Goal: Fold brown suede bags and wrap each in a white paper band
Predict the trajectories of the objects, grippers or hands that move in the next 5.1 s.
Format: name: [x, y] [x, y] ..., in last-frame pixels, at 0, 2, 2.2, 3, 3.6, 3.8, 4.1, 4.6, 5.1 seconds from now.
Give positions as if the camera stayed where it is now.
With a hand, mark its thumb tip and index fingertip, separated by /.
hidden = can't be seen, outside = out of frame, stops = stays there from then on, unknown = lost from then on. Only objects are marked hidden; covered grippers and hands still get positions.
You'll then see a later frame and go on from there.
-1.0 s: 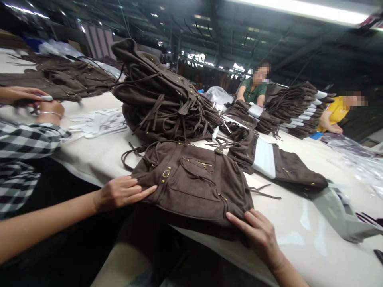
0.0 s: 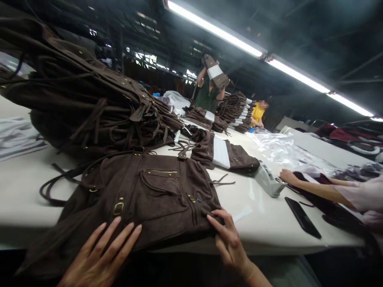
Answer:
brown suede bag: [139, 203] [172, 208] [174, 211] [177, 207] [179, 208] [178, 192] [177, 191] [168, 186] [171, 185]
right hand: [219, 238]/[208, 219] [174, 212]/[169, 191] [168, 233]/[161, 208] [223, 244]/[219, 229] [238, 246]/[225, 231] [232, 218]/[220, 207] [219, 221]/[210, 203] [190, 214]/[196, 206] [208, 202]/[192, 195]

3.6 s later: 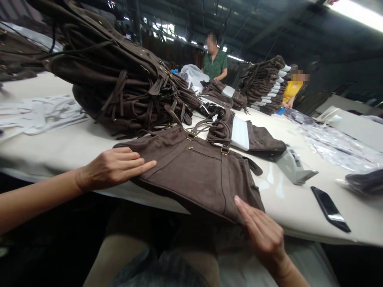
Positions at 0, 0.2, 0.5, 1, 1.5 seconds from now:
brown suede bag: [193, 177] [193, 163] [192, 163] [183, 158] [187, 158]
left hand: [139, 167]/[156, 166] [140, 159]/[157, 156] [142, 160]/[159, 155] [155, 162]/[171, 154] [158, 163]/[176, 161]
right hand: [249, 218]/[236, 203] [246, 194]/[233, 181] [231, 195]/[224, 178] [204, 185]/[209, 179] [222, 177]/[206, 169]

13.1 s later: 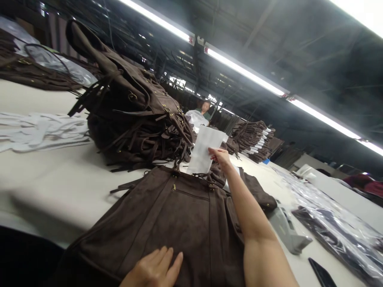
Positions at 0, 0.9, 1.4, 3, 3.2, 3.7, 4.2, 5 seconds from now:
brown suede bag: [168, 231] [168, 231] [168, 231] [168, 231] [168, 231] [175, 227] [171, 233] [187, 236]
white paper band: [205, 150] [187, 207] [192, 215] [183, 235] [185, 237] [188, 234] [188, 237] [188, 226]
right hand: [209, 149]/[211, 152] [196, 225]/[185, 214] [196, 242]/[187, 237] [193, 217]/[192, 224] [202, 224]/[199, 227] [203, 226]/[201, 227] [201, 231]/[198, 229] [201, 222]/[191, 228]

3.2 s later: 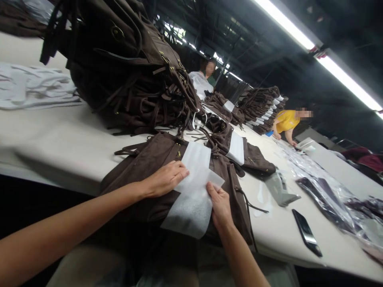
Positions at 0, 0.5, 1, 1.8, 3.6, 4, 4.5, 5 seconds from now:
brown suede bag: [180, 185] [181, 184] [178, 189] [191, 190] stops
white paper band: [191, 191] [194, 189] [194, 191] [193, 183] [192, 193] [193, 189] [196, 188] [197, 192]
left hand: [189, 172]/[190, 178] [161, 225]/[185, 203] [154, 225]/[173, 218] [199, 168]/[194, 167] [200, 163]/[197, 162] [199, 167]/[198, 169] [199, 180]/[197, 178] [186, 211]/[199, 186]
right hand: [207, 182]/[203, 184] [208, 183]/[205, 185] [206, 187]/[202, 186] [206, 181]/[196, 185] [207, 191]/[204, 196] [218, 222]/[217, 211] [223, 239]/[221, 216] [214, 255]/[212, 238]

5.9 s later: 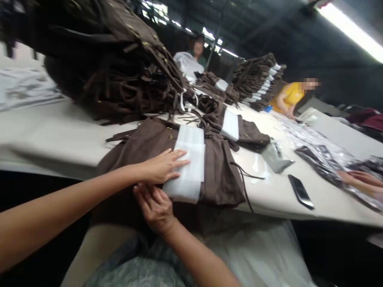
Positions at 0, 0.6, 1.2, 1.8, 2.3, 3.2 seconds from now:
white paper band: [187, 163] [188, 164] [186, 169] [185, 168] [184, 164] [181, 167]
left hand: [179, 174]/[191, 162] [184, 174]/[193, 161] [187, 173]/[194, 158] [186, 170]/[194, 155] unknown
right hand: [144, 203]/[134, 192] [231, 204]/[221, 192] [231, 201]/[223, 193] [192, 154]/[196, 150] [193, 148]/[196, 150] [194, 142]/[193, 144]

